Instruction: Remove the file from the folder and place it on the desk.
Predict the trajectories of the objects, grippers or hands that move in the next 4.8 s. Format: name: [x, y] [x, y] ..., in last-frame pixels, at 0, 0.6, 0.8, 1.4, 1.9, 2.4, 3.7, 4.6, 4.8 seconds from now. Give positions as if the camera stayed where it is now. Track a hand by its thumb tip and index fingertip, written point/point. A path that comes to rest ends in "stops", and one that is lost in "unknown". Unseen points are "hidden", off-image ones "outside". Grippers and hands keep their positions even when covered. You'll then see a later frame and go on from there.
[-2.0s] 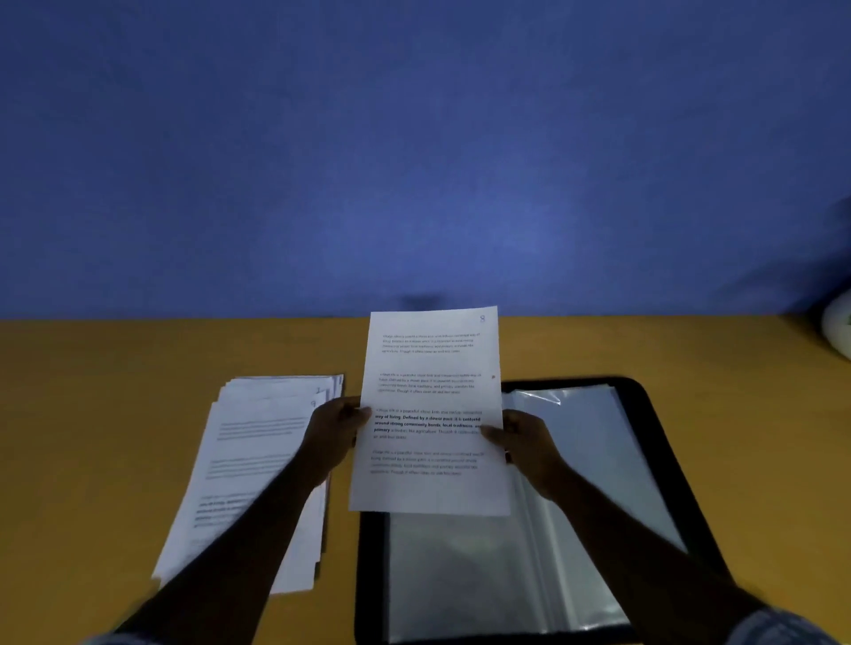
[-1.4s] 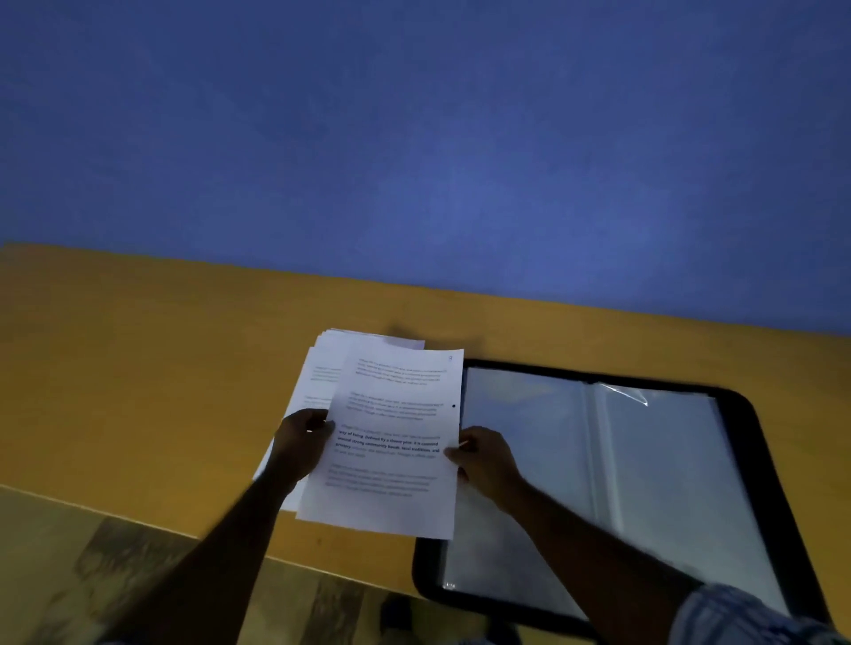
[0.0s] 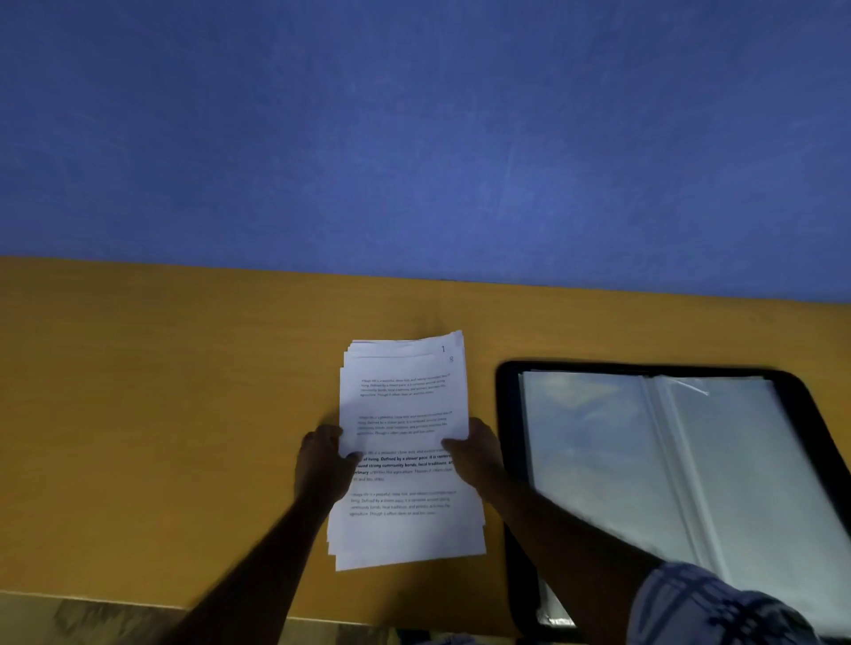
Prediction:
printed sheet numbered 8: [406, 455] [425, 448] [425, 417] [435, 386] [432, 383] [411, 439] [405, 452] [398, 453] [398, 453]
stack of printed sheets: [406, 444] [421, 433] [424, 401] [434, 383] [431, 384] [410, 442] [406, 456] [398, 453] [398, 453]
clear plastic sleeves: [605, 479] [605, 479] [605, 479] [605, 479] [605, 479] [605, 479] [604, 491] [640, 489] [653, 477]
left hand: [361, 455]/[340, 437] [377, 409]/[366, 404] [365, 383]/[362, 375] [378, 398]/[359, 376] [381, 410]/[363, 395] [360, 434]/[347, 422] [455, 460]/[444, 445] [601, 463]/[596, 488] [618, 464]/[615, 475]
right hand: [447, 443]/[450, 428] [468, 445]/[467, 419] [471, 423]/[473, 392] [469, 413]/[478, 384] [469, 424]/[478, 399] [450, 453]/[462, 433] [529, 503]/[561, 490] [582, 504]/[597, 480] [605, 495]/[631, 468]

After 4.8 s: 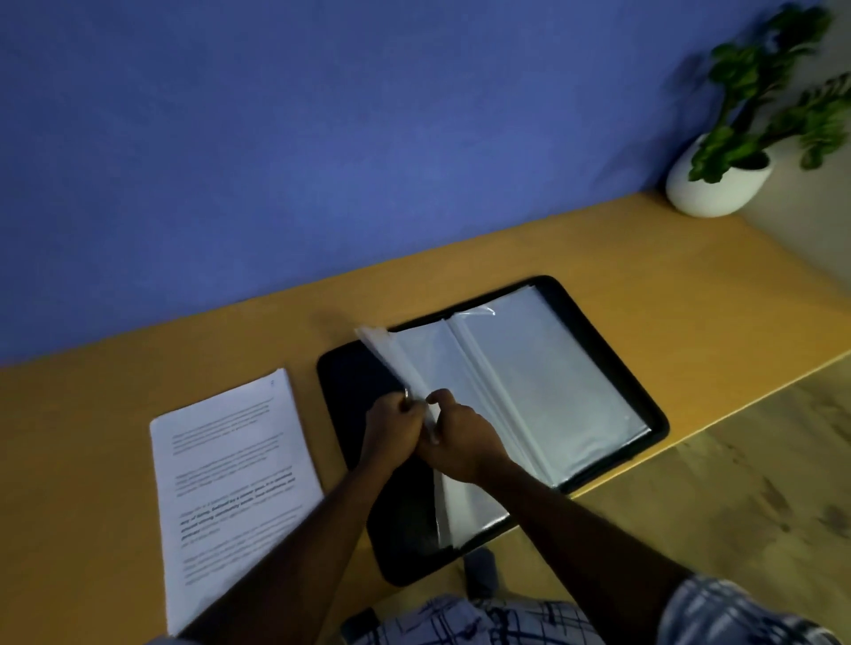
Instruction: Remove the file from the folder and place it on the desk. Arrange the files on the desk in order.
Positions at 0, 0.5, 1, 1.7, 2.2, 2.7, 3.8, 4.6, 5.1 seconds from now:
printed sheet numbered 8: [234, 489] [234, 489] [234, 489] [234, 489] [234, 489] [234, 489] [237, 487] [229, 462] [242, 459]
stack of printed sheets: [234, 489] [234, 489] [234, 489] [234, 489] [234, 489] [234, 489] [241, 485] [236, 461] [233, 469]
black zip folder: [489, 415] [489, 415] [489, 415] [500, 402] [510, 397] [512, 393] [505, 392] stops
clear plastic sleeves: [441, 399] [538, 378] [546, 384] [548, 374] [556, 368] stops
left hand: [421, 401]/[423, 411] [487, 372]/[482, 373] [504, 424]/[476, 379] [534, 425]/[495, 375] [522, 413]/[496, 362] [408, 440]/[377, 404] [223, 514]/[160, 498] [148, 497]/[177, 483] [152, 506]/[162, 487]
right hand: [411, 433]/[431, 399] [573, 372]/[568, 363] [599, 373]/[604, 368] [545, 392]/[556, 353] [549, 386]/[562, 350] [444, 414]/[445, 396] [281, 475]/[298, 467] [292, 456]/[291, 443] [302, 442]/[319, 441]

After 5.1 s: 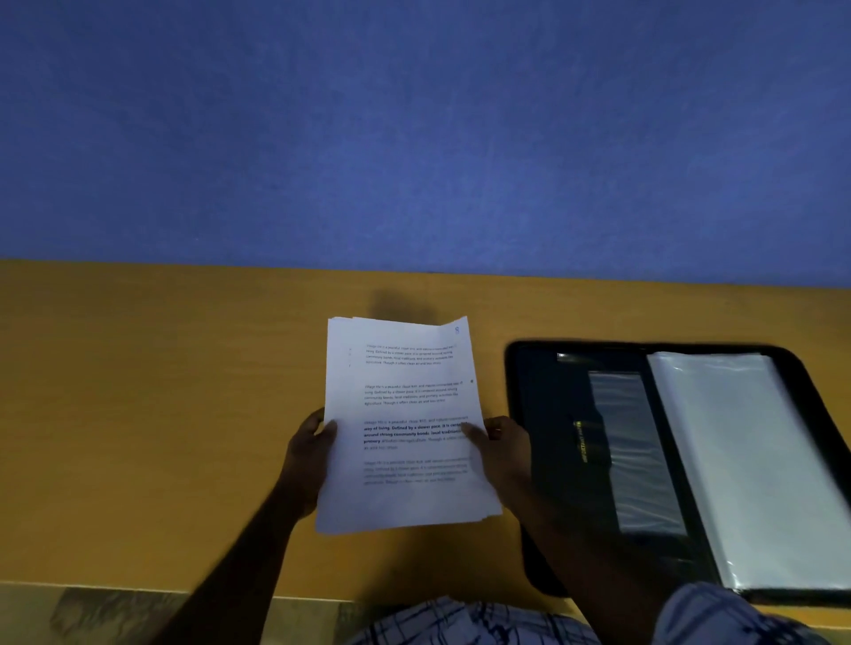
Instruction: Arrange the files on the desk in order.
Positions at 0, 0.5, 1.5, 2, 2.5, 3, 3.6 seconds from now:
printed sheet numbered 8: [415, 420] [411, 432] [281, 446] stops
stack of printed sheets: [399, 423] [260, 411] [270, 410] [260, 409] [240, 395] [235, 396] [250, 407]
printed sheet numbered 9: hidden [267, 410] [300, 408] [380, 435] [394, 461] [399, 451] [420, 454]
printed sheet numbered 1: hidden hidden hidden [249, 410] [230, 395] [224, 397] [239, 407]
left hand: [336, 426]/[345, 413] [195, 424]/[204, 411] [205, 405]/[220, 390] [212, 409]/[229, 397] [178, 402]/[190, 394] [169, 399]/[184, 390] [186, 403]/[198, 392]
right hand: [462, 426]/[475, 431] [453, 436]/[459, 440] [335, 420]/[344, 428] [422, 434]/[430, 449] [428, 463]/[431, 471] [437, 457]/[437, 462] [453, 462]/[484, 449]

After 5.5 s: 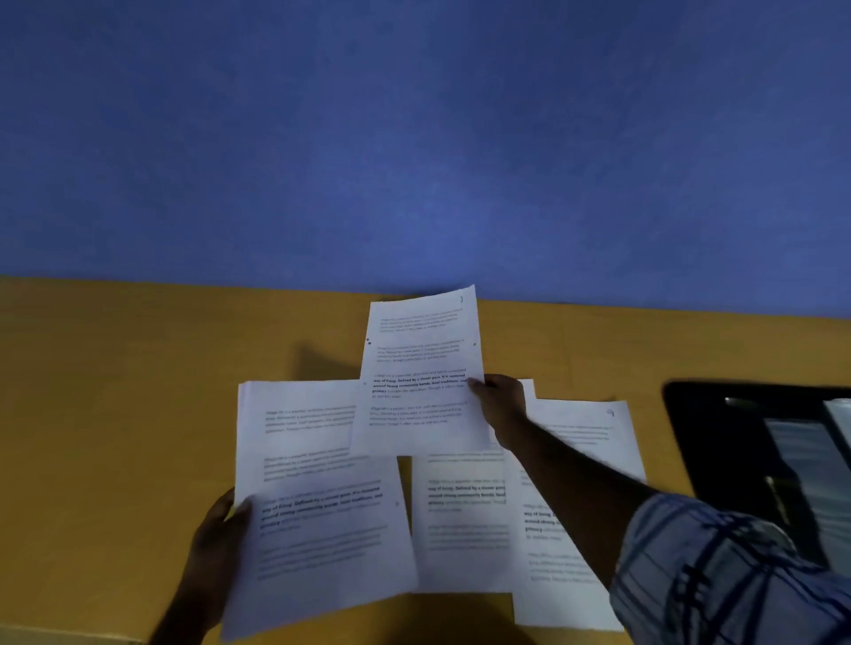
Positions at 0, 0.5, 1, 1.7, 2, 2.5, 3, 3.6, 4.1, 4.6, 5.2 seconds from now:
stack of printed sheets: [319, 500] [290, 506] [259, 512] [266, 518] [281, 512] [262, 538] [283, 527] [282, 484] [347, 462] [360, 461] [351, 467]
printed sheet numbered 1: [422, 372] [385, 366] [385, 362] [381, 373] [405, 326] stops
printed sheet numbered 2: [319, 500] [286, 504] [251, 509] [252, 525] [268, 521] [252, 552] [273, 542] [372, 465] [479, 386] [515, 369] [516, 365]
right hand: [470, 383]/[469, 384] [437, 372]/[444, 374] [433, 374]/[461, 360] [381, 427]/[397, 404] [367, 460]/[372, 491] [347, 527]/[351, 514] [367, 496]/[380, 499] [431, 450]/[440, 464] [528, 394]/[533, 405] [562, 372]/[563, 382] [449, 410]/[467, 376]

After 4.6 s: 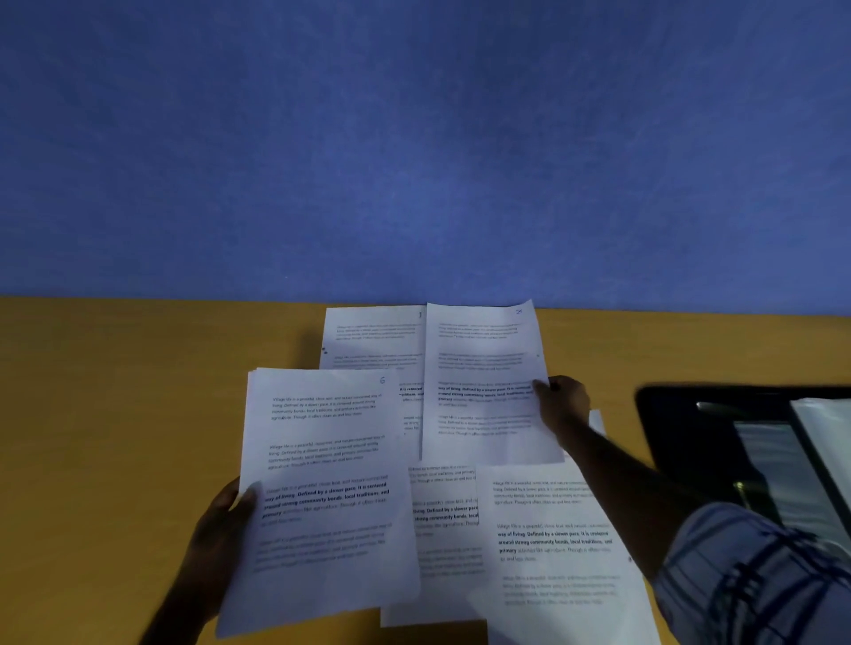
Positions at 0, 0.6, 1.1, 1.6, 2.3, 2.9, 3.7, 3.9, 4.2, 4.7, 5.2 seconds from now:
stack of printed sheets: [324, 492] [315, 501] [298, 508] [317, 497] [320, 504] [346, 485] [417, 483] [359, 490] [325, 513] [218, 521] [240, 574]
printed sheet numbered 2: [488, 383] [488, 383] [454, 384] [489, 387] [476, 383] stops
printed sheet numbered 6: [324, 492] [315, 501] [299, 508] [318, 497] [320, 503] [346, 484] [428, 479] [444, 480] [435, 506] [413, 570] [386, 592]
printed sheet numbered 5: hidden hidden hidden hidden hidden hidden hidden hidden hidden [218, 521] [240, 574]
left hand: [257, 497]/[273, 488] [248, 503]/[266, 490] [229, 515]/[243, 501] [251, 503]/[267, 490] [248, 502]/[262, 489] [280, 481]/[298, 471] [351, 478]/[364, 457] [348, 486]/[363, 468] [288, 510]/[304, 500] [139, 534]/[154, 520] [158, 592]/[178, 575]
right hand: [536, 383]/[537, 392] [420, 430]/[438, 392] [388, 446]/[406, 403] [420, 438]/[440, 399] [403, 438]/[427, 390] [434, 428]/[454, 397] [491, 467]/[494, 469] [509, 469]/[509, 496] [501, 502]/[502, 520] [467, 567]/[493, 589] [430, 571]/[452, 554]

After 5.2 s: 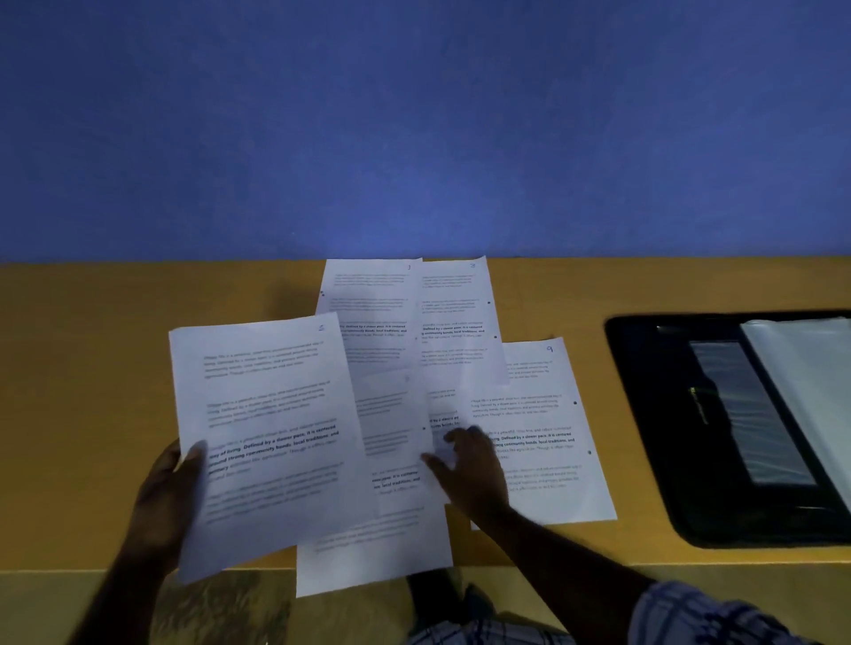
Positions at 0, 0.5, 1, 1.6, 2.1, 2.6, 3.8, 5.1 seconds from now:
printed sheet numbered 8: [445, 415] [471, 449] [457, 429] stops
stack of printed sheets: [269, 439] [324, 460] [307, 474] [287, 473] [332, 456] [332, 439] [195, 433] [144, 448]
printed sheet numbered 9: [535, 431] [564, 440] stops
printed sheet numbered 6: [388, 476] [417, 539] [416, 502] [398, 455] [397, 391] stops
printed sheet numbered 5: [269, 439] [324, 460] [307, 474] [287, 473] [332, 456] [341, 437] [335, 451] [307, 453]
left hand: [206, 442]/[219, 436] [263, 458]/[275, 459] [242, 477]/[253, 474] [223, 469]/[239, 461] [268, 444]/[283, 430] [264, 424]/[279, 409] [128, 433]/[150, 422] [70, 449]/[95, 439]
right hand: [425, 456]/[444, 446] [490, 469]/[512, 431] [426, 473]/[446, 474] [416, 466]/[424, 480] [396, 444]/[412, 461] [407, 426]/[412, 444] [346, 427]/[355, 429] [352, 450]/[363, 452]

